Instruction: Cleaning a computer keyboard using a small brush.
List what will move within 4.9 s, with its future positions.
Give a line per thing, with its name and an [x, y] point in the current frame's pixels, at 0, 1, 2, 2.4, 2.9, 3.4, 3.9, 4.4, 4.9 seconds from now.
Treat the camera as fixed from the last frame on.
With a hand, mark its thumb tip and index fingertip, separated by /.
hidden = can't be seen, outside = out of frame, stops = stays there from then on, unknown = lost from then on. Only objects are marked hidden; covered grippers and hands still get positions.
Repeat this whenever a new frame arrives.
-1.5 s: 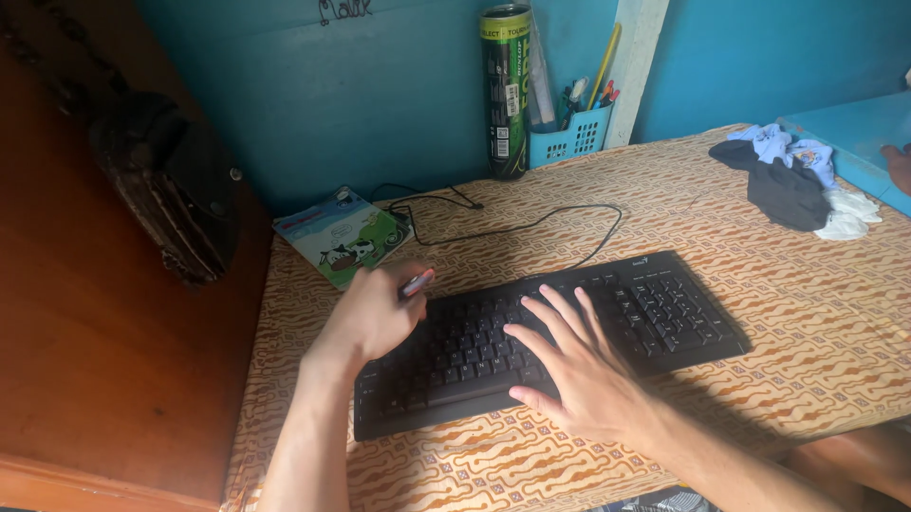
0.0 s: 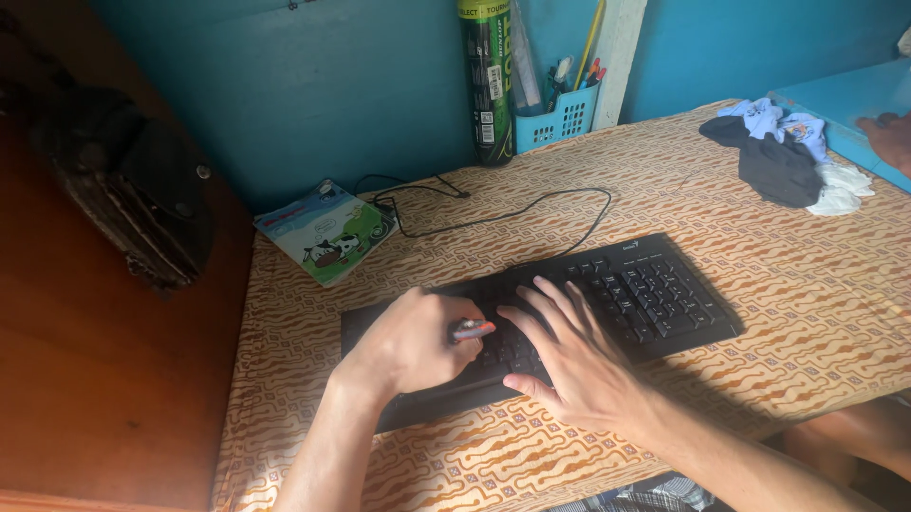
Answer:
small paintbrush with red and grey handle: [467, 331] [436, 314] [433, 332] [426, 318] [387, 293] [483, 301] [618, 267] [291, 326] [526, 267]
left hand: [477, 344]/[483, 329] [432, 326]/[454, 291] [441, 351]/[457, 323] [427, 337]/[455, 299] [410, 263]/[398, 285] [493, 271]/[482, 284] [667, 279]/[649, 274] [293, 308]/[276, 324] [554, 277]/[538, 280]
right hand: [504, 382]/[507, 307] [497, 399]/[489, 328] [559, 348]/[564, 302] [566, 344]/[577, 322] [596, 293]/[611, 257] [564, 253]/[566, 252] [640, 251]/[620, 237] [595, 258]/[590, 238] [566, 271]/[558, 259]

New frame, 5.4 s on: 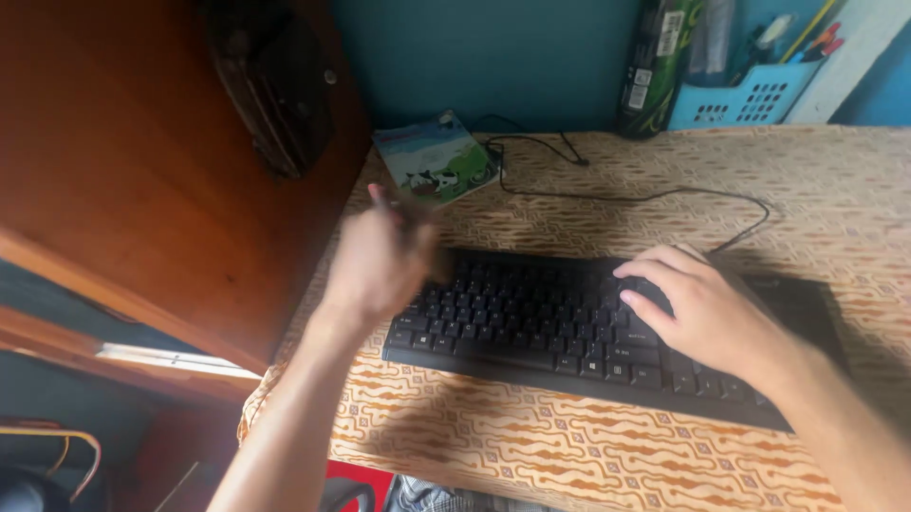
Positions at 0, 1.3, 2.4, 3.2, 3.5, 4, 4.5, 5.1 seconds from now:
small paintbrush with red and grey handle: [406, 226] [474, 266] [470, 229] [481, 229] [479, 232] [498, 241] [495, 242] [629, 231]
left hand: [426, 217]/[431, 223] [500, 251]/[496, 235] [486, 219]/[491, 218] [502, 243]/[505, 241] [500, 240]/[509, 233] [510, 250]/[518, 244] [507, 241]/[508, 245] [534, 287]/[536, 241]
right hand: [627, 300]/[622, 274] [582, 260]/[629, 260] [594, 301]/[619, 278] [568, 287]/[572, 273] [582, 267]/[587, 258] [579, 276]/[581, 268] [579, 268]/[583, 258] [585, 269]/[601, 239]

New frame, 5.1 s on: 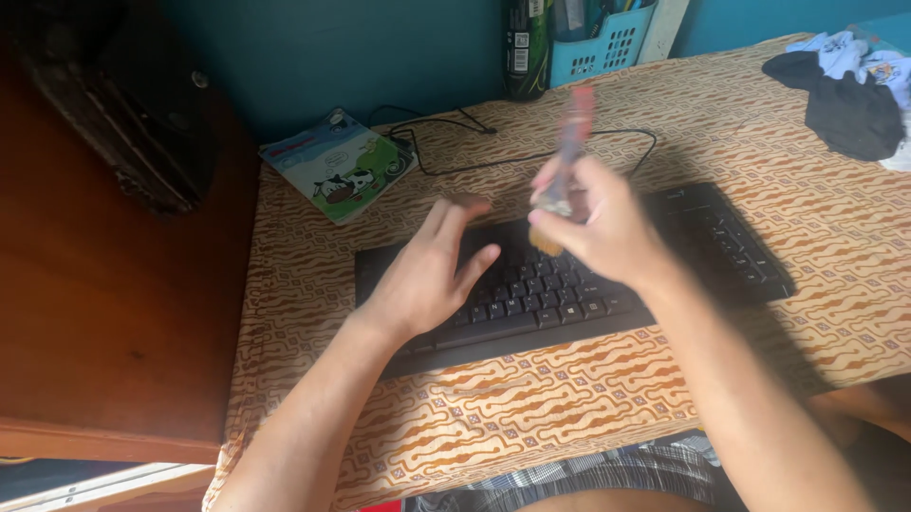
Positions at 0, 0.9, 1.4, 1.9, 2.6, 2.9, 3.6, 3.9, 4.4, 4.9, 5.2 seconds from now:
small paintbrush with red and grey handle: [564, 171] [651, 149] [695, 160] [699, 189] [723, 179] [735, 183] [770, 155] [727, 163] [728, 159] [793, 174] [796, 176]
left hand: [495, 248]/[482, 203] [483, 257]/[461, 223] stops
right hand: [534, 218]/[540, 186] [616, 174]/[618, 162] [666, 194]/[662, 183] [681, 235]/[671, 220] [689, 214]/[704, 195] [698, 218]/[699, 199] [735, 189]/[740, 170] [686, 185]/[688, 174] [694, 179]/[701, 163] [760, 206]/[767, 183] [764, 211]/[767, 191]

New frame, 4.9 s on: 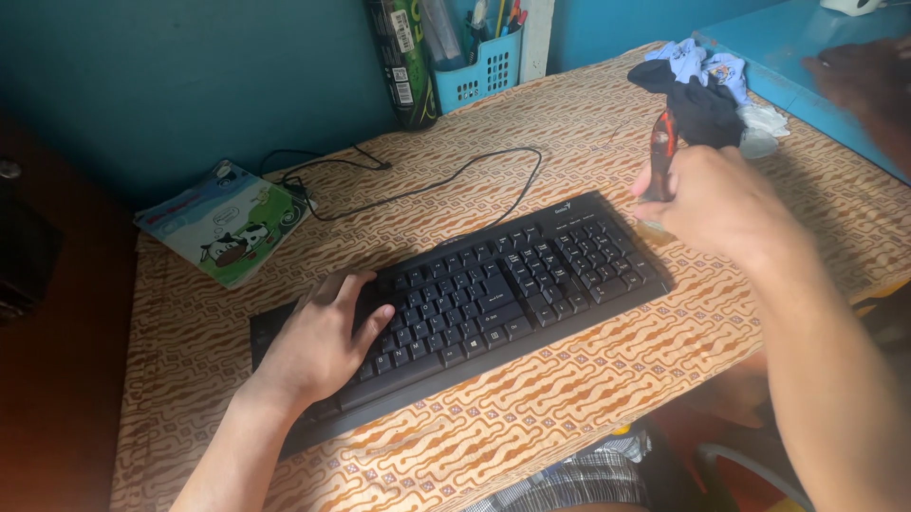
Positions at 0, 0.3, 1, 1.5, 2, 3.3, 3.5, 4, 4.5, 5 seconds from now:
small paintbrush with red and grey handle: [659, 179] [661, 181] [641, 235] [618, 221] [580, 228] [518, 251] [514, 261] [479, 257] [433, 287] [337, 283]
left hand: [387, 309]/[365, 274] [386, 309]/[365, 272] [385, 309]/[365, 269] [385, 308]/[365, 272] [386, 307]/[364, 272] [387, 307]/[366, 274] [386, 305]/[364, 273] [401, 314]/[392, 275] [456, 347]/[436, 305] [350, 334]/[351, 310]
right hand: [638, 212]/[641, 189] [641, 216]/[642, 196] [622, 281]/[613, 265] [599, 263]/[596, 249] [567, 257]/[558, 248] [508, 267]/[502, 258] [498, 296]/[494, 286] [474, 291]/[467, 267] [464, 304]/[473, 296] [467, 308]/[462, 290]

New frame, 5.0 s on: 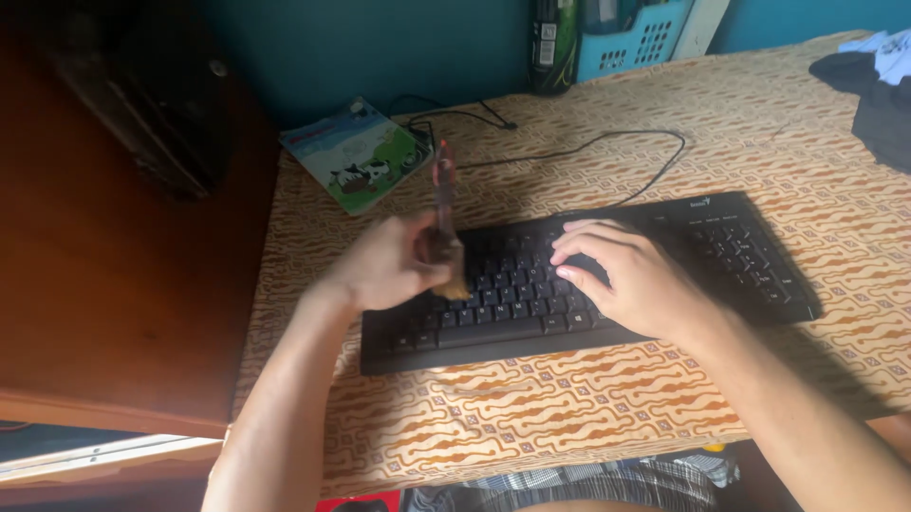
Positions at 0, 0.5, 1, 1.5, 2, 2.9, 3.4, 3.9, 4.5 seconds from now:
small paintbrush with red and grey handle: [447, 223] [412, 199] [406, 208] [394, 195] [401, 196] [412, 230] [407, 284] [389, 290] [425, 290]
left hand: [449, 273]/[453, 252] [415, 256]/[400, 227] [430, 223]/[413, 249] [424, 200]/[416, 201] [428, 202]/[422, 204] [437, 231]/[429, 237] [431, 318]/[424, 308] [412, 318]/[418, 300] [470, 305]/[479, 295]
right hand: [563, 276]/[561, 258] [564, 276]/[564, 259] [562, 276]/[561, 259] [562, 276]/[559, 260] [475, 327]/[471, 317] [474, 317]/[482, 312] [494, 275]/[497, 267] [501, 265]/[504, 259] [502, 265]/[505, 259]

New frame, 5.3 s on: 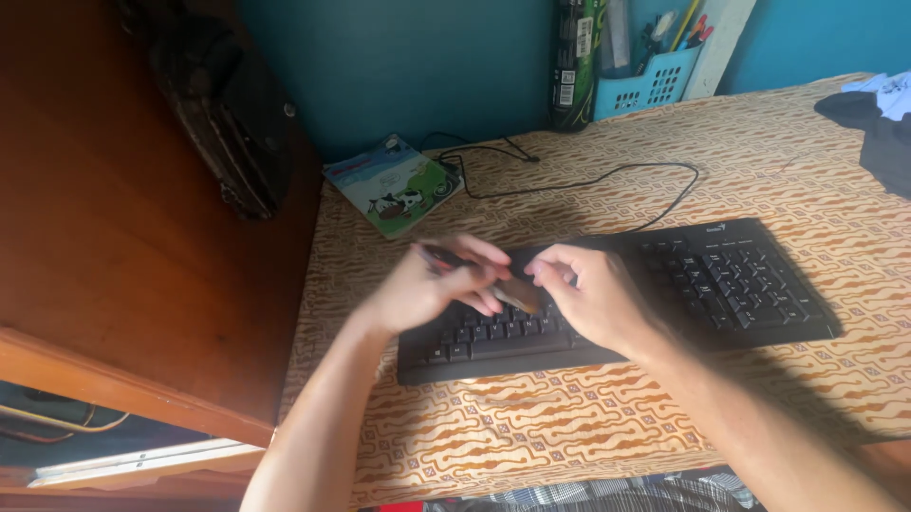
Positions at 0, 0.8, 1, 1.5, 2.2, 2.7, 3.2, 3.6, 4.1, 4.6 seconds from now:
small paintbrush with red and grey handle: [480, 279] [492, 282] [453, 268] [434, 248] [454, 237] [464, 243] [463, 242] [463, 241] [463, 239] [473, 240]
left hand: [484, 270]/[498, 259] [500, 268]/[503, 281] [481, 245]/[471, 274] [457, 227]/[449, 244] [465, 242]/[455, 225] [471, 235]/[460, 223] [472, 236]/[461, 223] [472, 235]/[461, 224] [472, 241]/[456, 226] [491, 265]/[477, 248]
right hand: [537, 269]/[533, 268] [536, 277]/[524, 278] [532, 280]/[522, 279] [533, 282]/[532, 245] [528, 290]/[527, 252] [523, 296]/[517, 277] stops

